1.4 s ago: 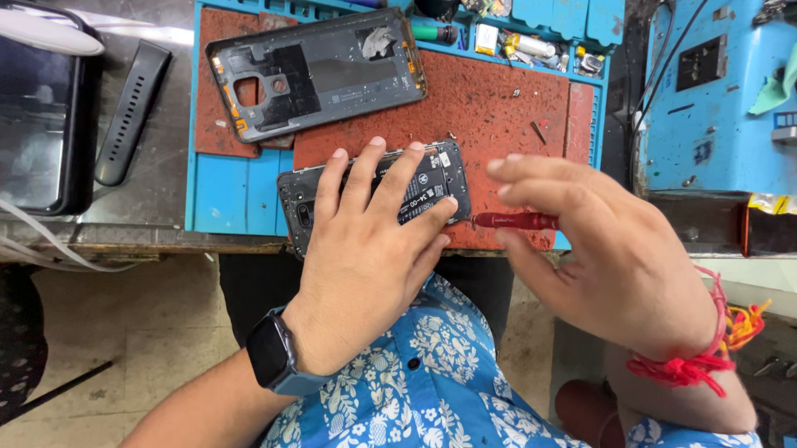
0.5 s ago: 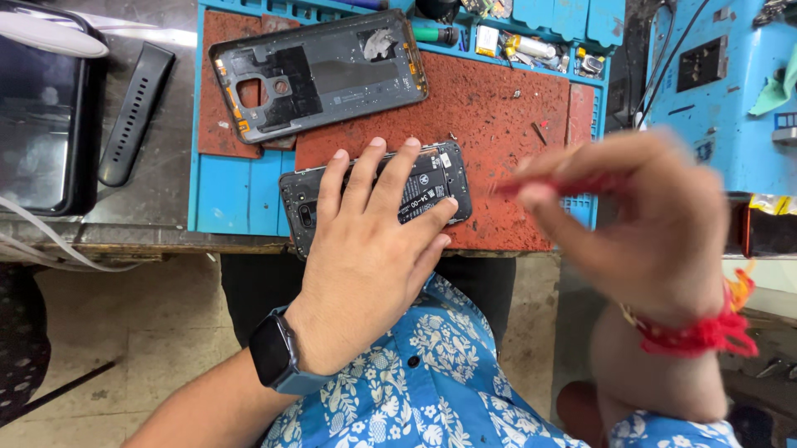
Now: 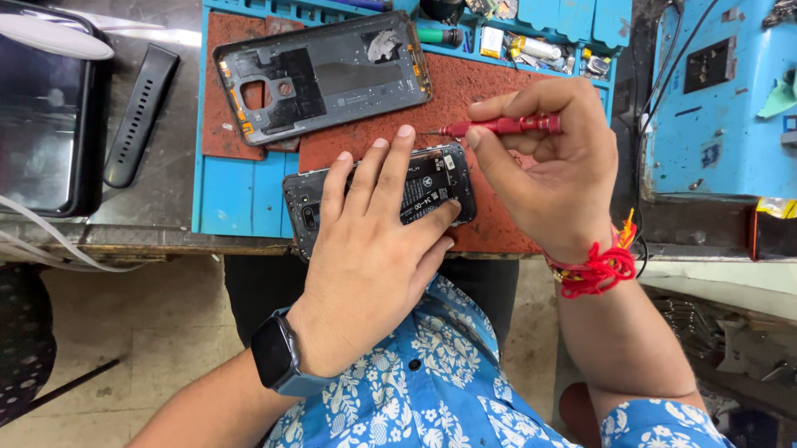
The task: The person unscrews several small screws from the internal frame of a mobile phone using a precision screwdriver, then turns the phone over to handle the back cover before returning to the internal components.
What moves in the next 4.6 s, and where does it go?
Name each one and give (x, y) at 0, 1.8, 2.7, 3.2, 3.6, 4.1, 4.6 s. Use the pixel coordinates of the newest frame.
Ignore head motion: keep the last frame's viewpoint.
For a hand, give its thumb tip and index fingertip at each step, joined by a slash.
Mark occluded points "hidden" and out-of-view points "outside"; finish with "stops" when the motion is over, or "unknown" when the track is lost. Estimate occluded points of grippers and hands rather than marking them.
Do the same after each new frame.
red precision screwdriver: (501, 127) (557, 245) (529, 231) (535, 231) (536, 220) (535, 217) (539, 214)
right hand: (482, 133)/(521, 115) (539, 247)/(584, 244) (515, 240)/(548, 234) (514, 244)/(534, 214) (518, 243)/(538, 200) (515, 243)/(532, 204) (514, 233)/(533, 195)

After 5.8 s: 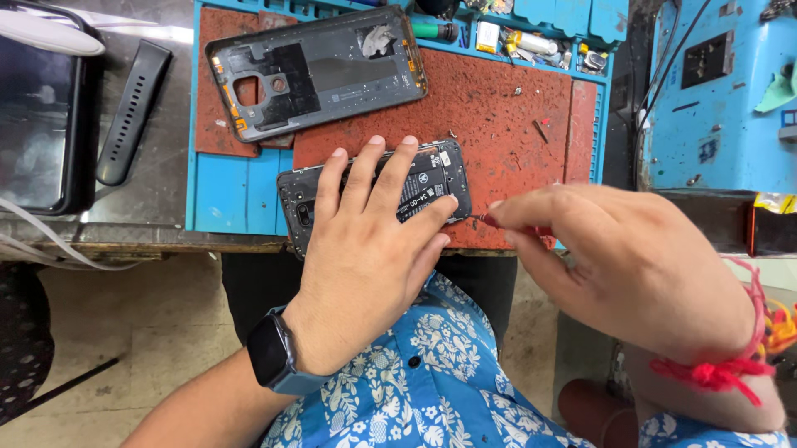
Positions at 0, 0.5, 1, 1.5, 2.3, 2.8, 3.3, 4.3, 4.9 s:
red precision screwdriver: (529, 228) (524, 221) (526, 223) (532, 228) (537, 132) (585, 126) (578, 130) (627, 145) (613, 131)
black phone with exposed battery: (374, 199) (374, 199) (374, 199) (374, 199) (374, 199) (376, 202) (383, 212) (389, 217) (386, 219)
left hand: (445, 240)/(451, 200) (443, 241)/(450, 202) (444, 241)/(450, 202) (444, 243)/(450, 203) (437, 245)/(445, 196) (425, 245)/(446, 207) (415, 259)/(450, 227) (441, 270)/(460, 236) (373, 283)/(360, 216)
right hand: (507, 248)/(517, 214) (506, 245)/(526, 214) (509, 242)/(527, 213) (516, 249)/(552, 234) (504, 132)/(535, 108) (562, 122)/(615, 99) (554, 123)/(611, 99) (618, 140)/(637, 127) (597, 129)/(622, 115)

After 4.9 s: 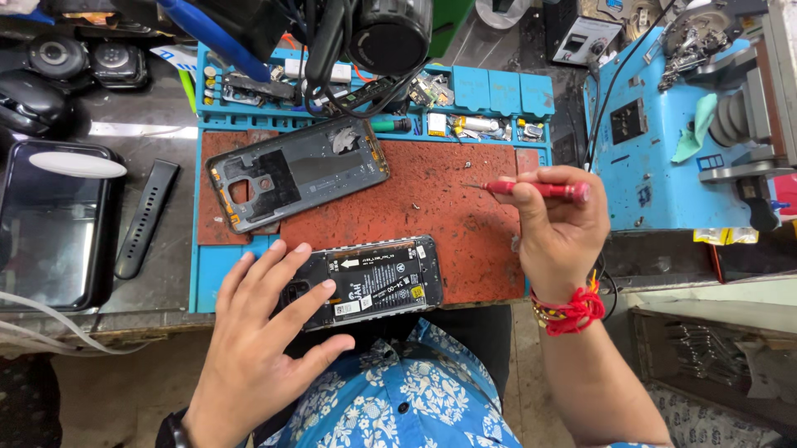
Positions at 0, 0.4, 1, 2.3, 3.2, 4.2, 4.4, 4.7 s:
red precision screwdriver: (536, 189) (517, 174) (511, 173) (504, 230) (488, 237) (459, 226) (456, 225) (458, 216)
left hand: (347, 342)/(328, 284) (345, 331)/(326, 280) stops
right hand: (523, 188)/(540, 176) (501, 175)/(518, 162) (498, 174)/(515, 161) (487, 232)/(506, 214) (468, 244)/(483, 227) (432, 244)/(448, 214) (429, 246)/(442, 214) (429, 237)/(444, 204)

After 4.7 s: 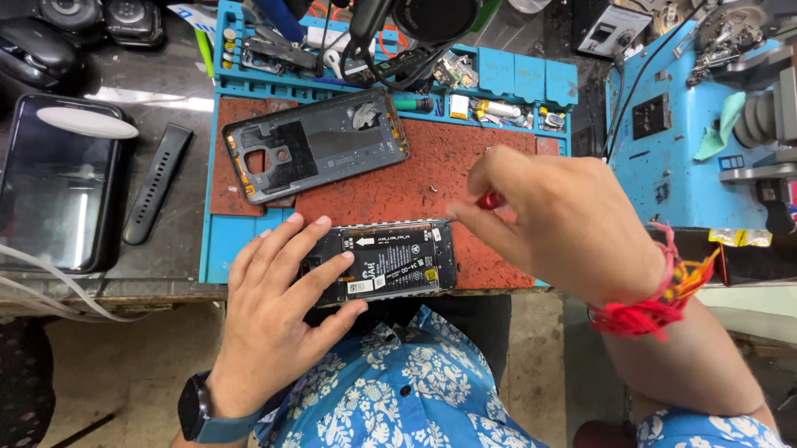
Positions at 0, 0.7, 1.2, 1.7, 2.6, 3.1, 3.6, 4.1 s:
red precision screwdriver: (489, 200) (491, 214) (487, 222) (556, 229) (523, 296) (558, 286) (595, 268) (533, 224)
black phone with exposed battery: (372, 263) (372, 263) (372, 263) (372, 263) (390, 244) (399, 240) (397, 245) (388, 247)
left hand: (358, 306)/(343, 256) (357, 306)/(342, 257) (356, 305)/(341, 256) (361, 305)/(341, 247) (384, 303)/(370, 229) (409, 305)/(403, 239) (392, 300)/(401, 229) (340, 307)/(322, 248)
right hand: (457, 219)/(476, 187) (467, 228)/(486, 200) (465, 243)/(465, 204) (520, 238)/(557, 188) (555, 278)/(530, 238) (579, 280)/(564, 257) (608, 254)/(584, 240) (521, 241)/(521, 244)

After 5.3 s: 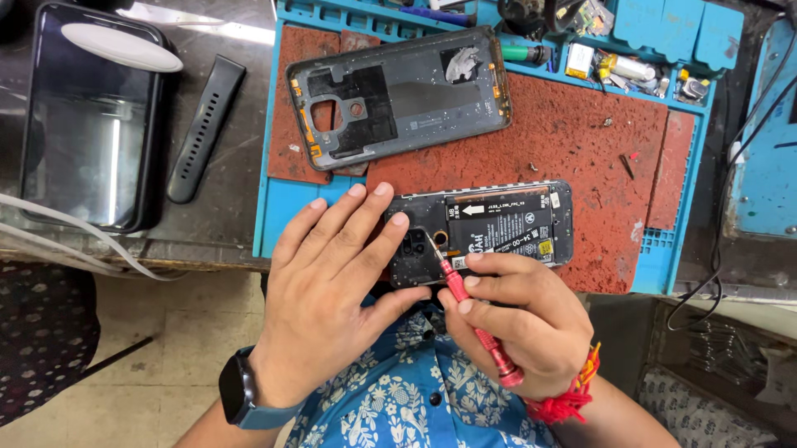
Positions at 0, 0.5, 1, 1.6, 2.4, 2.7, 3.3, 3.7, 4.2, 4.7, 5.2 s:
red precision screwdriver: (476, 319) (488, 329) (493, 333) (487, 334) (621, 269) (622, 255) (609, 252) (709, 209) (566, 163) (628, 132) (598, 148)
left hand: (421, 294)/(397, 218) (421, 294)/(398, 222) (422, 298)/(400, 223) (421, 296)/(395, 221) (425, 296)/(365, 200) (425, 296)/(362, 199) (426, 299)/(401, 222) (424, 296)/(395, 215) (427, 291)/(399, 211) (424, 294)/(399, 214) (409, 290)/(395, 226)
right hand: (445, 301)/(470, 307) (450, 303)/(474, 309) (454, 318)/(482, 320) (449, 330)/(474, 324) (622, 276)/(617, 261) (642, 261)/(627, 240) (601, 258)/(640, 236) (661, 220)/(668, 214) (538, 177)/(551, 162) (598, 139)/(619, 140) (565, 158)/(592, 141)

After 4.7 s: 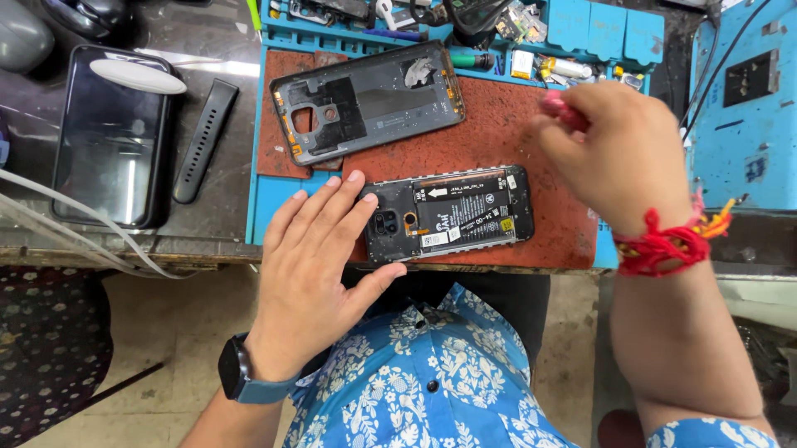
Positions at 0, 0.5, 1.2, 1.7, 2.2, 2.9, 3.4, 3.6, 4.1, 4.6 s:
red precision screwdriver: (563, 112) (539, 129) (611, 188) (670, 259) (551, 245) (536, 235) (547, 228) (590, 258) (613, 247) (597, 247)
black phone with exposed battery: (447, 214) (447, 214) (447, 214) (447, 214) (447, 214) (450, 205) (453, 197) (472, 230) (475, 219) (472, 217)
dark gray phone back cover: (367, 103) (367, 103) (379, 104) (449, 156) (455, 211) (444, 212) (453, 230) (472, 240) (475, 234) (472, 233)
left hand: (399, 268)/(368, 196) (382, 261)/(363, 203) (316, 170)/(310, 158) (328, 196)/(316, 172) (375, 187)/(376, 179) (388, 248)/(373, 186) (392, 258)/(392, 177) (398, 249)/(407, 176) (415, 256)/(412, 222) (435, 253)/(427, 228)
right hand: (538, 121)/(558, 121) (512, 140)/(534, 124) (577, 182)/(583, 178) (592, 230)/(663, 180) (511, 258)/(522, 165) (501, 258)/(507, 179) (505, 248)/(515, 172) (530, 240)/(541, 207) (543, 235)/(550, 206) (539, 237)/(542, 213)

